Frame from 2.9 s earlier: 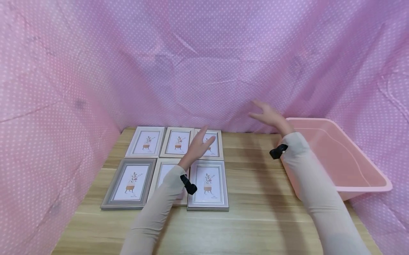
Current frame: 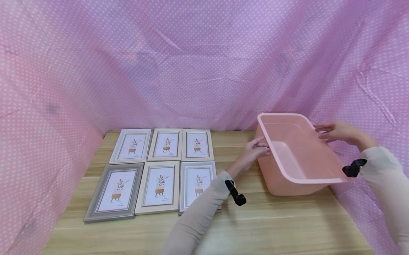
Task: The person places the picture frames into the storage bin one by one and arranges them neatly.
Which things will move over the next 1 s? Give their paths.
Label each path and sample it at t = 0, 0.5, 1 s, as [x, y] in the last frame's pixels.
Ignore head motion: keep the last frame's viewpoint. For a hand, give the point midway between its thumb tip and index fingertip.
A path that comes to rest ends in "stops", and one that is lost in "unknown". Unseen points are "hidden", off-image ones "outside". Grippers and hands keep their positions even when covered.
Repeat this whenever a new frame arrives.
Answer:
pink plastic storage bin: [298, 152] [277, 149] hidden
left hand: [267, 143] [245, 139] unknown
right hand: [316, 133] [299, 134] unknown

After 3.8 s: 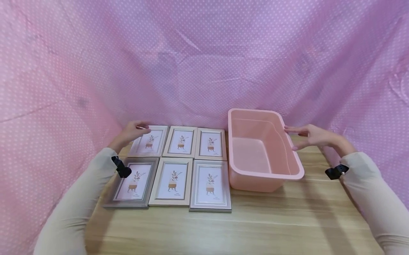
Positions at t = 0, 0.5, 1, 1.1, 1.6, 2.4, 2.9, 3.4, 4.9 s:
white picture frame: [150, 141] [150, 141] [150, 141] [150, 141] [150, 141] [149, 140] [150, 138] [151, 136] [152, 131]
left hand: [147, 127] [131, 133] [127, 135] [128, 135] [133, 138] [134, 140] [135, 135] [135, 130] [132, 124]

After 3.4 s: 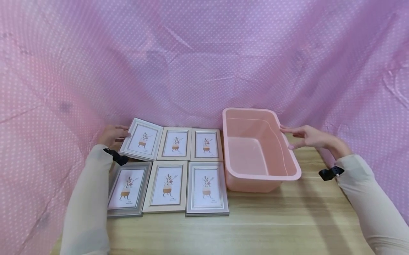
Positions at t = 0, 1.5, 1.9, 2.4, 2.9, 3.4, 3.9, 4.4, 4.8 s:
white picture frame: [142, 139] [143, 134] [141, 135] [140, 132] [145, 125] [157, 120] [175, 114] [188, 110] [201, 105]
left hand: [125, 133] [122, 128] [119, 130] [117, 128] [120, 121] [132, 116] [151, 110] [166, 105] [177, 100]

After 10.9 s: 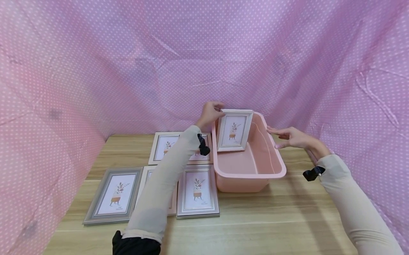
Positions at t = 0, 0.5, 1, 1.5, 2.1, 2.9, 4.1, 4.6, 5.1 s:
left hand: [224, 110] [223, 113] [224, 111] [224, 110] [208, 110] [164, 127] [154, 142] stops

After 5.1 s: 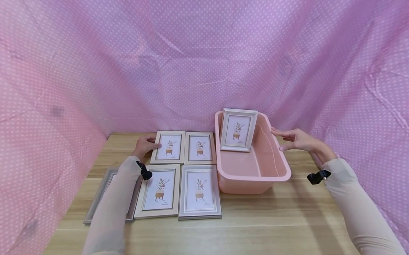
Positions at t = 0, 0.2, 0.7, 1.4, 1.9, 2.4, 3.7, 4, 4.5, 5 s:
cream picture frame: [169, 147] [169, 147] [168, 147] [169, 147] [170, 146] [170, 145] [168, 142] [168, 141] [167, 135] [171, 123]
left hand: [156, 143] [156, 143] [156, 143] [155, 141] [154, 137] [154, 138] [148, 131] [148, 130] [146, 124] [149, 112]

